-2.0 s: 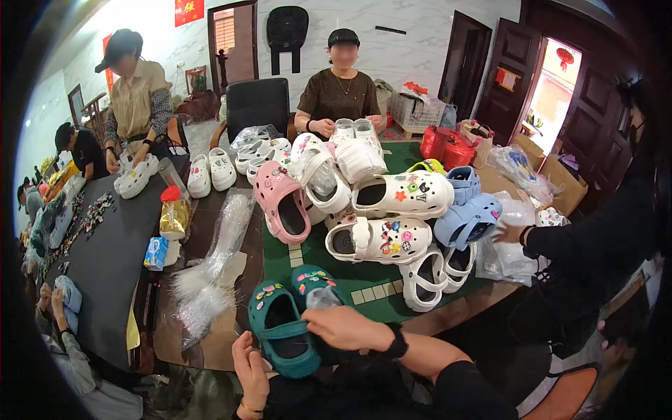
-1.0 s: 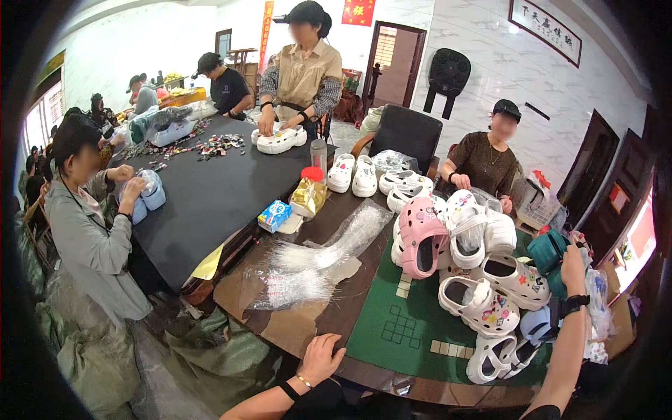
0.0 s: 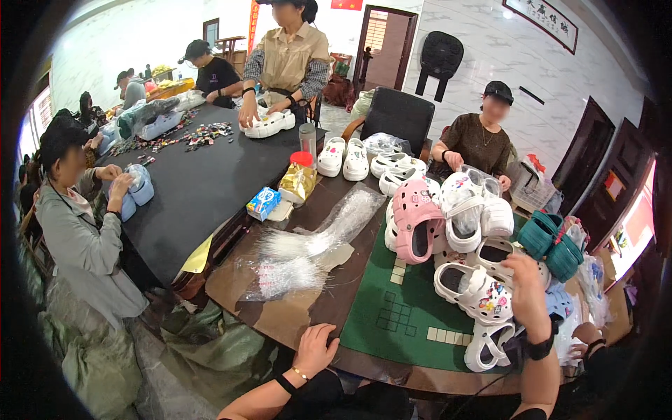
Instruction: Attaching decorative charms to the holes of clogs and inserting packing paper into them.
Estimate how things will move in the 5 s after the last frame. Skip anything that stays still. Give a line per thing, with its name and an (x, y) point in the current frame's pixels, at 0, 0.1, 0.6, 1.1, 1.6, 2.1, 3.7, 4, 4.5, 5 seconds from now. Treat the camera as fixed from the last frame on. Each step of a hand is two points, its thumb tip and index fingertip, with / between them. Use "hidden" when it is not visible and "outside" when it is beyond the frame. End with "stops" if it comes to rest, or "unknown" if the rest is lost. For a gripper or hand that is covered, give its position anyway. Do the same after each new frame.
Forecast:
left hand: (336, 341)/(332, 328) (334, 341)/(329, 328) (294, 302)/(292, 283) (263, 272)/(266, 258) (285, 306)/(284, 305) (285, 311)/(283, 310) (290, 309)/(289, 307) (290, 311)/(288, 309) (287, 306)/(285, 306) (277, 296)/(277, 292)
right hand: (520, 276)/(510, 264) (497, 295)/(485, 283) (432, 354)/(423, 349) (428, 347)/(419, 342) (386, 190)/(375, 182) (356, 170)/(352, 165) (286, 199)/(278, 187) (283, 203)/(273, 189) (364, 195)/(363, 190) (381, 304)/(366, 299)

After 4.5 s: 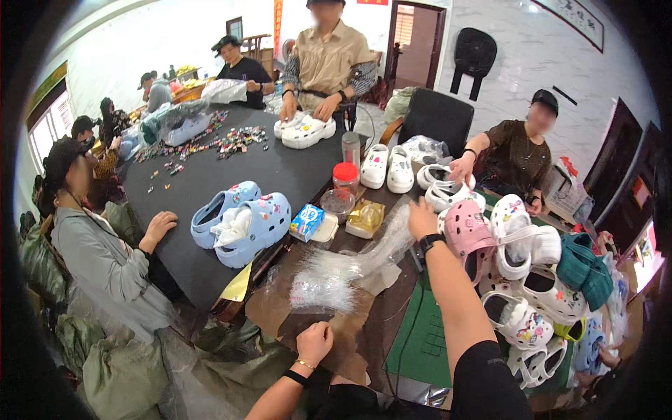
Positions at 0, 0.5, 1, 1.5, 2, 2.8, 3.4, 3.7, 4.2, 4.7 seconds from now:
pair of light blue clogs with charms: (242, 223) (242, 223) (243, 222) (248, 220) (248, 225) (406, 359) (404, 363) (404, 363) (402, 358) (405, 357)
left hand: (330, 329)/(328, 329) (323, 322)/(322, 317) (214, 239)/(214, 236) (234, 232)/(214, 216) (231, 218)/(221, 203) (398, 367)/(389, 352) (289, 229)/(283, 214) (298, 226)/(300, 215) outside/(405, 414) (414, 396)/(409, 392)
right hand: (414, 214)/(412, 207) (426, 329)/(411, 324) (451, 352)/(441, 347) (454, 354)/(445, 348) (452, 354)/(443, 349) (464, 358)/(461, 352) (466, 363)/(464, 359) (466, 361)/(461, 358) (461, 370)/(457, 363) (466, 354)/(462, 347)

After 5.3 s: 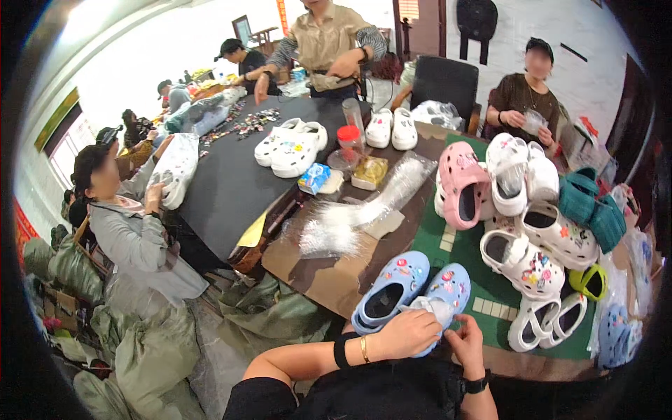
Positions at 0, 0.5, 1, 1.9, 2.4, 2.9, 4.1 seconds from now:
left hand: (435, 338)/(436, 330) (431, 342)/(435, 335) (432, 341)/(429, 331) (452, 332)/(450, 320) (450, 333)/(447, 321) (450, 333)/(445, 323) (448, 326)/(448, 324)
right hand: (447, 333)/(456, 319) (445, 328)/(454, 316) (436, 338)/(452, 312) (461, 325)/(461, 323) (455, 334)/(456, 332) (460, 332)/(461, 332) (454, 331)/(463, 323)

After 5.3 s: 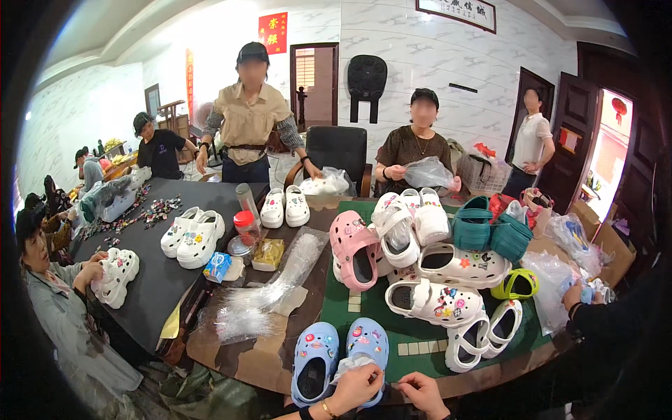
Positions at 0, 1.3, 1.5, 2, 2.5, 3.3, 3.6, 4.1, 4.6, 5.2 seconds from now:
left hand: (383, 375)/(379, 374) (382, 381)/(381, 375) (383, 381)/(382, 377) (383, 380)/(382, 378) (384, 383)/(383, 380) (382, 383)/(385, 373) (387, 383)/(386, 377) (385, 384)/(383, 381) (385, 385)/(383, 382) (346, 381)/(338, 364)
right hand: (400, 386)/(400, 382) (392, 380)/(391, 377) (393, 378)/(391, 376) (390, 379)/(389, 376) (391, 382)/(390, 379) (387, 386)/(387, 384) (392, 382)/(392, 380) (395, 382)/(395, 380) (391, 383)/(392, 381) (388, 384)/(400, 357)

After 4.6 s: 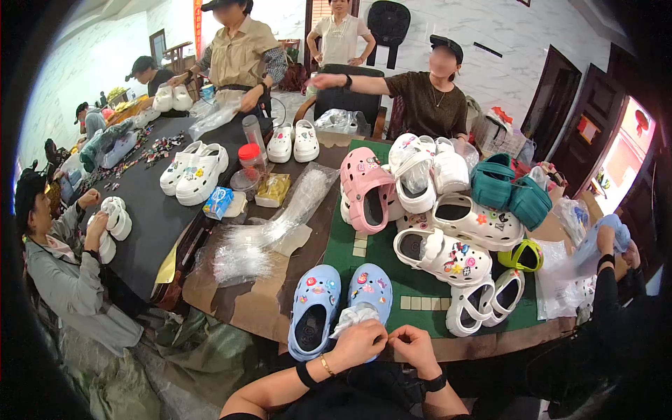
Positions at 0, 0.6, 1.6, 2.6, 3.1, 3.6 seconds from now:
pair of light blue clogs with charms: (340, 310) (341, 311) (358, 269) stops
left hand: (384, 340)/(382, 337) (346, 333)/(340, 314) (248, 271)/(252, 268) (127, 239)/(138, 243) (197, 259)/(209, 261) (206, 266)/(217, 268)
right hand: (390, 339)/(391, 337) (388, 340)/(401, 311) (393, 305)/(402, 286) (379, 330)/(386, 315) stops

